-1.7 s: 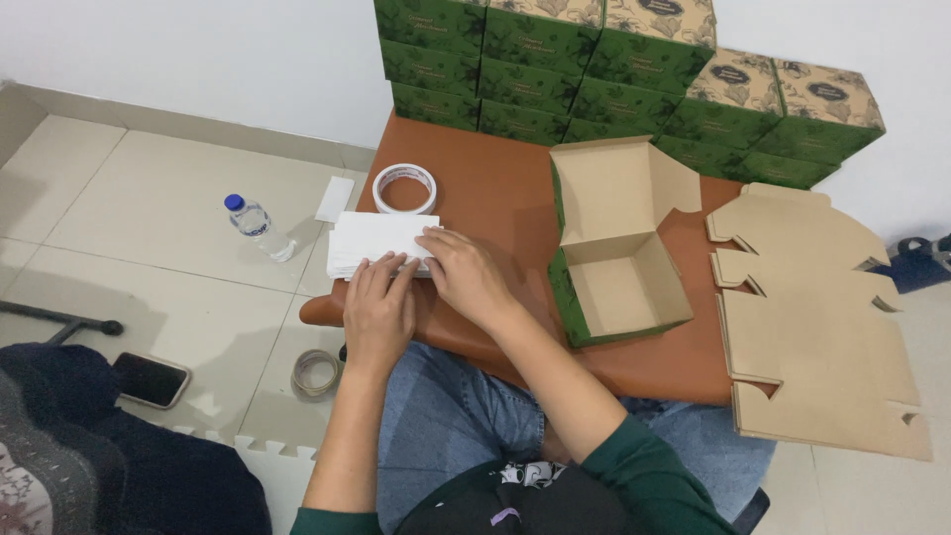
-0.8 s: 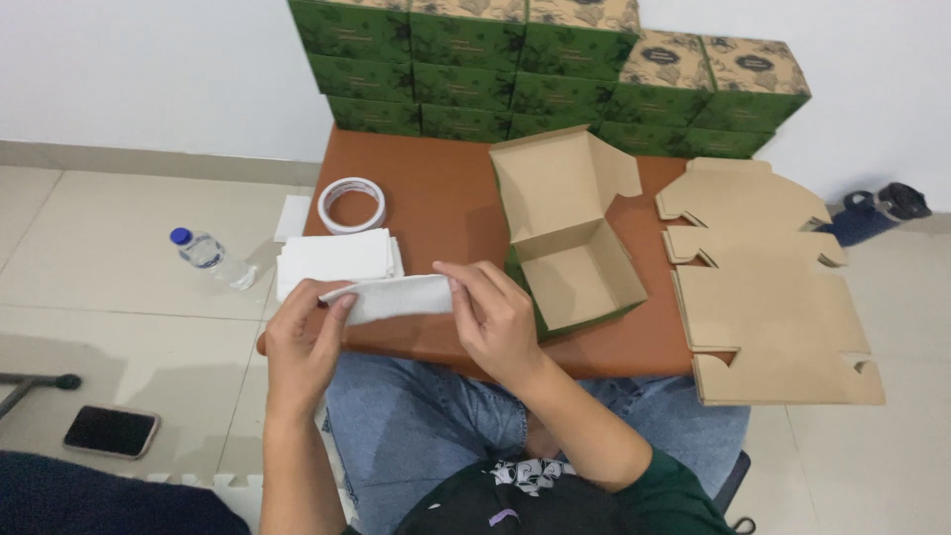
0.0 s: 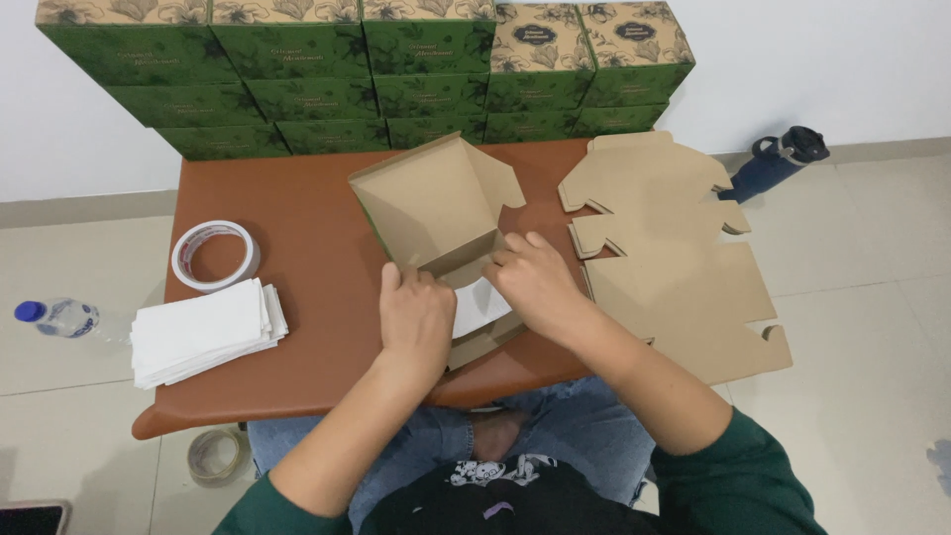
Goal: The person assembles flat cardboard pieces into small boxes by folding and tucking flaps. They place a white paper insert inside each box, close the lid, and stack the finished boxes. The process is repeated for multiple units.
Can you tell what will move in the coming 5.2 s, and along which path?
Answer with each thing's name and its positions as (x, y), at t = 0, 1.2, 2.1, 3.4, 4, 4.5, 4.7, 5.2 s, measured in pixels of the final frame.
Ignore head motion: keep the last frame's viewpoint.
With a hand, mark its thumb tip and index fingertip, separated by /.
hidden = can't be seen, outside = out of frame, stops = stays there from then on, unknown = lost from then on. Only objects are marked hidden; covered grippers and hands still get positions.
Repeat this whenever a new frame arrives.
green and tan floral box: (461, 275) (472, 276) (478, 295) (477, 289) (472, 287) (472, 289) (475, 286) (525, 230)
left hand: (420, 298)/(432, 302) (375, 233)/(361, 212) (453, 339)/(384, 275) (425, 333)/(421, 313) (414, 334)/(418, 320) (412, 335)/(418, 331) (421, 337)/(413, 307) (466, 287)/(458, 245)
right hand: (488, 270)/(497, 276) (509, 170)/(505, 157) (536, 296)/(543, 242) (536, 322)/(534, 303) (527, 336)/(524, 324) (528, 335)/(522, 332) (530, 332)/(525, 319) (586, 278)/(581, 258)

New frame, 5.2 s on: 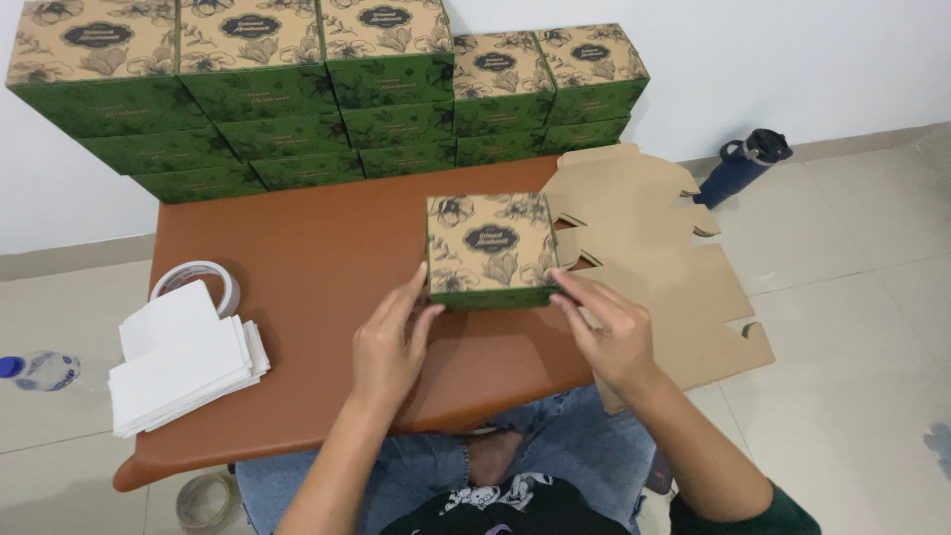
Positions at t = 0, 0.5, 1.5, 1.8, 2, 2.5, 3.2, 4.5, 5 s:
green and tan floral box: (492, 250) (531, 48) (501, 23) (496, 66) stops
flat die-cut cardboard box blank: (657, 267) (657, 267) (657, 267) (657, 267) (657, 267) (657, 267) (657, 267) (641, 270) (599, 288)
left hand: (439, 308)/(428, 267) (475, 103)/(473, 47) (453, 67)/(454, 16) (510, 218)/(503, 198) (464, 344)/(455, 299) (435, 360)/(421, 314) (538, 344)/(541, 316) (619, 355)/(624, 358) (536, 383)/(561, 377)
right hand: (557, 292)/(550, 273) (599, 96)/(598, 61) (569, 69)/(571, 18) (580, 219)/(587, 167) (519, 348)/(512, 302) (456, 359)/(460, 313) (591, 358)/(581, 312) (693, 367)/(671, 348) (672, 371)/(654, 346)

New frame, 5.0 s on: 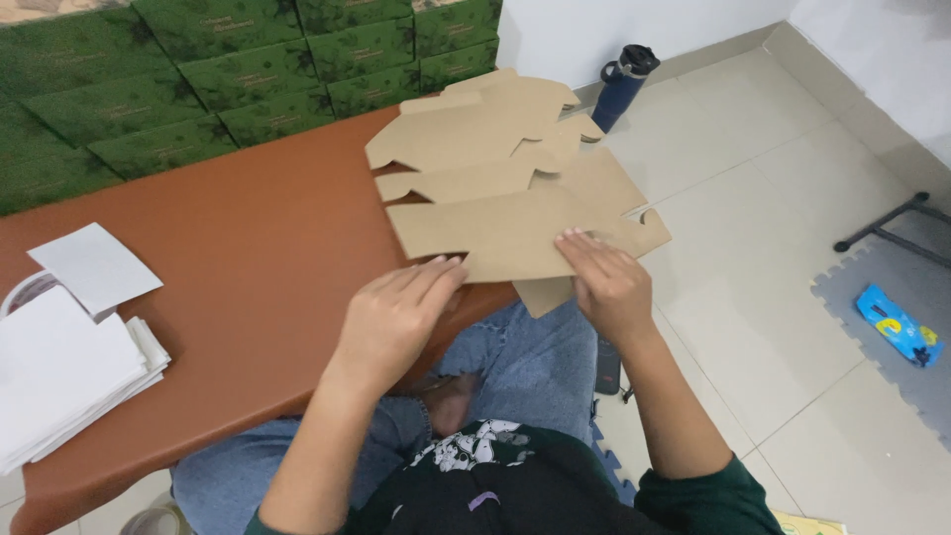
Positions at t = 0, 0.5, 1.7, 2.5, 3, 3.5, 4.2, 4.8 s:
flat die-cut cardboard box blank: (490, 186) (334, 272) (330, 264) (331, 257) (327, 255) (324, 260) (333, 279) (337, 291)
left hand: (444, 281)/(466, 269) (269, 443)/(278, 411) (260, 351)/(249, 334) (255, 336)/(237, 287) (324, 353)/(293, 301) (329, 353)/(295, 300) (283, 416)/(310, 346) (251, 354)/(232, 354)
right hand: (580, 260)/(559, 240) (426, 359)/(403, 339) (395, 305)/(392, 277) (282, 422)/(279, 344) (341, 380)/(341, 312) (411, 326)/(425, 267) (427, 352)/(388, 325) (415, 283)/(442, 215)

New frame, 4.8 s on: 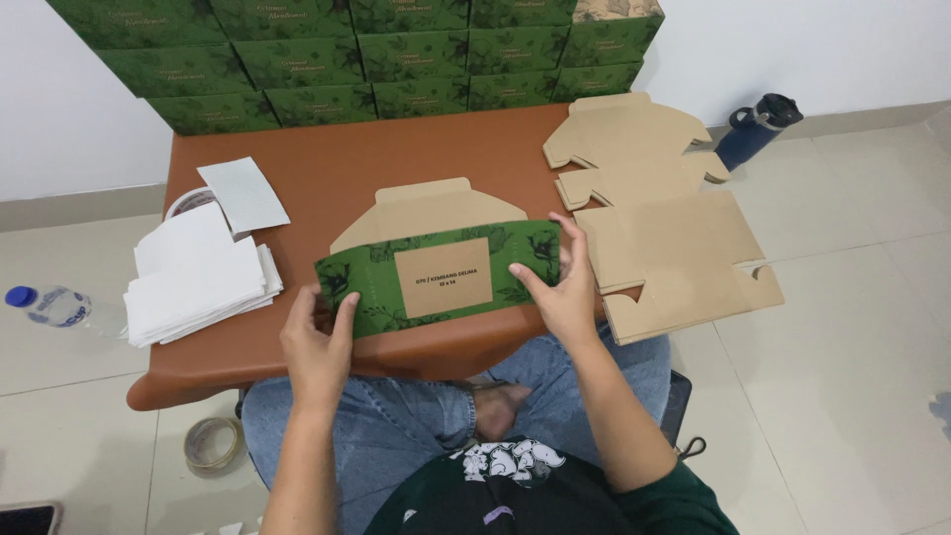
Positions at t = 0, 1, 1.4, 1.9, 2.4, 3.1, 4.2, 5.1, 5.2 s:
flat die-cut cardboard box blank: (438, 260) (438, 263) (439, 259) (442, 265) (436, 268) (414, 275) (429, 273) (480, 264) (480, 263)
left hand: (357, 297)/(342, 293) (345, 312)/(338, 271) (338, 308)/(341, 269) (338, 313)/(355, 281) (419, 382)/(429, 343) (393, 342)/(378, 300) (358, 331)/(307, 299) (509, 321)/(464, 266) (500, 295)/(457, 247)
right hand: (512, 270)/(554, 211) (363, 311)/(369, 259) (396, 295)/(403, 247) (480, 311)/(490, 257) (508, 243)/(499, 233) (403, 313)/(432, 245) (490, 308)/(467, 289) (505, 284)/(509, 239) (505, 283)/(509, 240)

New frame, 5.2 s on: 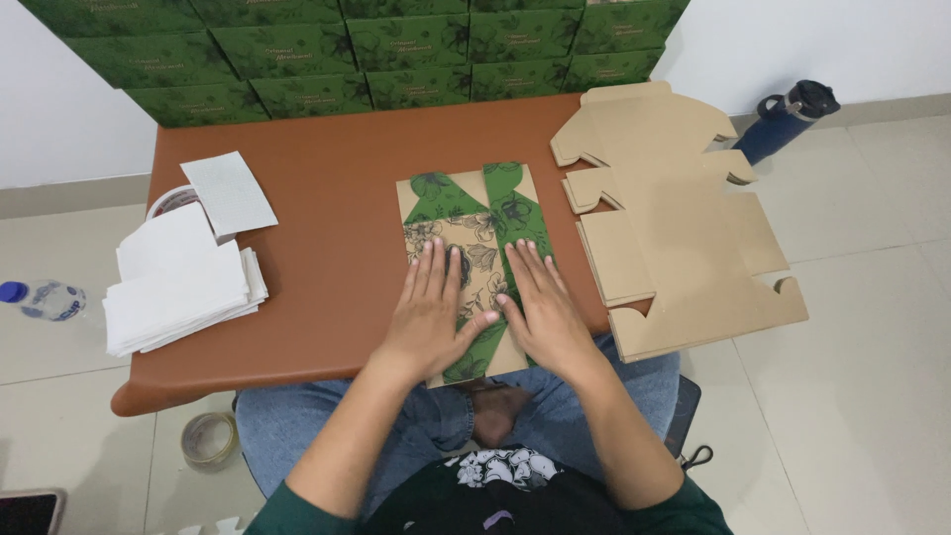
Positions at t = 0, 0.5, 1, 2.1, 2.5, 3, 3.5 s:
flat die-cut cardboard box blank: (475, 272) (474, 273) (472, 273) (430, 279) (433, 276) (423, 283) (428, 275)
left hand: (496, 308)/(453, 253) (522, 293)/(467, 209) (422, 311)/(435, 221) (363, 281)/(327, 241) (363, 263)/(326, 225) (292, 323)/(287, 287) (277, 320)/(275, 301)
right hand: (501, 296)/(507, 249) (533, 277)/(527, 240) (537, 275)/(526, 241) (495, 292)/(506, 255) (488, 308)/(504, 256) (527, 288)/(513, 257) (579, 278)/(563, 254)

